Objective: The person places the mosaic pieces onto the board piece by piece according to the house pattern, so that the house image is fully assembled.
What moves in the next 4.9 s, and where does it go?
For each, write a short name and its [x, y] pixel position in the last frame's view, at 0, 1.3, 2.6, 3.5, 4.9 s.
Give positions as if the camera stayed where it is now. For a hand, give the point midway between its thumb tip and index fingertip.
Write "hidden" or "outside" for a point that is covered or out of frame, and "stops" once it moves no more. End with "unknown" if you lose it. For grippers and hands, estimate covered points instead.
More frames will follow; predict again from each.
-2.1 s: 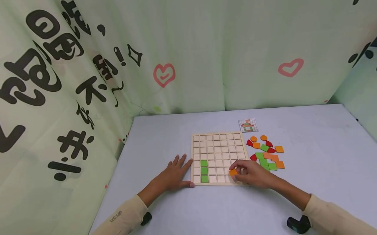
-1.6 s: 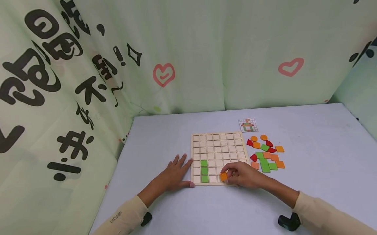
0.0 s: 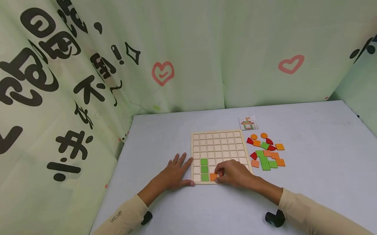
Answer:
right hand: [220, 176] [222, 177] [284, 160] stops

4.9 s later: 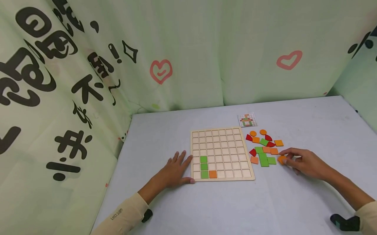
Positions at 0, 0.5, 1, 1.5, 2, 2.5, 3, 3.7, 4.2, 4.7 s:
orange square tile: [282, 159] [273, 159] [261, 160] [249, 161] [235, 165] [225, 171] [222, 173] stops
right hand: [283, 158] [277, 158] [265, 160] [254, 160] [240, 164] [230, 171] [227, 172] [226, 174] [226, 174] [238, 170]

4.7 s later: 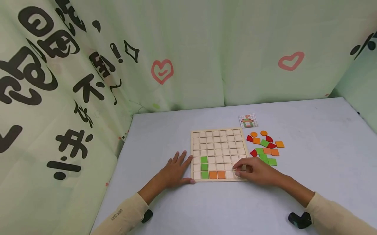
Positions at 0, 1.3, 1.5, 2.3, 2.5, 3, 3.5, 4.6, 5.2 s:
green square tile: [272, 161] [273, 160] [272, 160] [274, 162] [273, 162] [270, 161] [267, 162] [247, 167] [235, 172]
right hand: [238, 170] [274, 161] [274, 161] [275, 161] [275, 161] [272, 162] [270, 162] [251, 166] [240, 172]

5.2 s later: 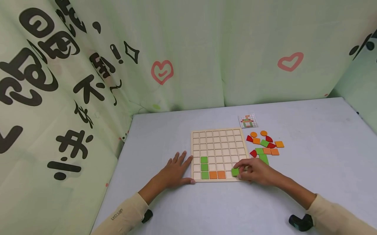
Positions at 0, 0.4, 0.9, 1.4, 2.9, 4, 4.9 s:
right hand: [240, 172] [235, 173] [235, 174] [235, 174] [268, 164] [267, 166] [263, 166]

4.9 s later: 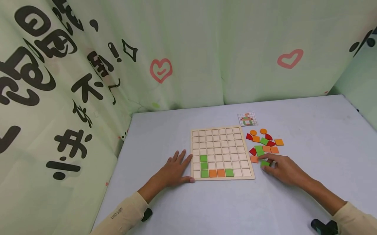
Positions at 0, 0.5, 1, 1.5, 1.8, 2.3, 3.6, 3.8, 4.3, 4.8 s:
green square tile: [265, 164] [263, 165] [259, 165] [253, 167] [249, 165] [242, 164] [229, 164] stops
right hand: [262, 164] [261, 167] [260, 165] [256, 165] [252, 164] [246, 164] [233, 164] stops

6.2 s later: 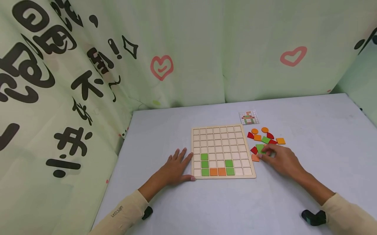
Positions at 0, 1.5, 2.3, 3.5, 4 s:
green square tile: [262, 153] [264, 155] [265, 156] [258, 156] [252, 157]
right hand: [264, 154] [266, 156] [265, 155] [260, 155] [256, 156]

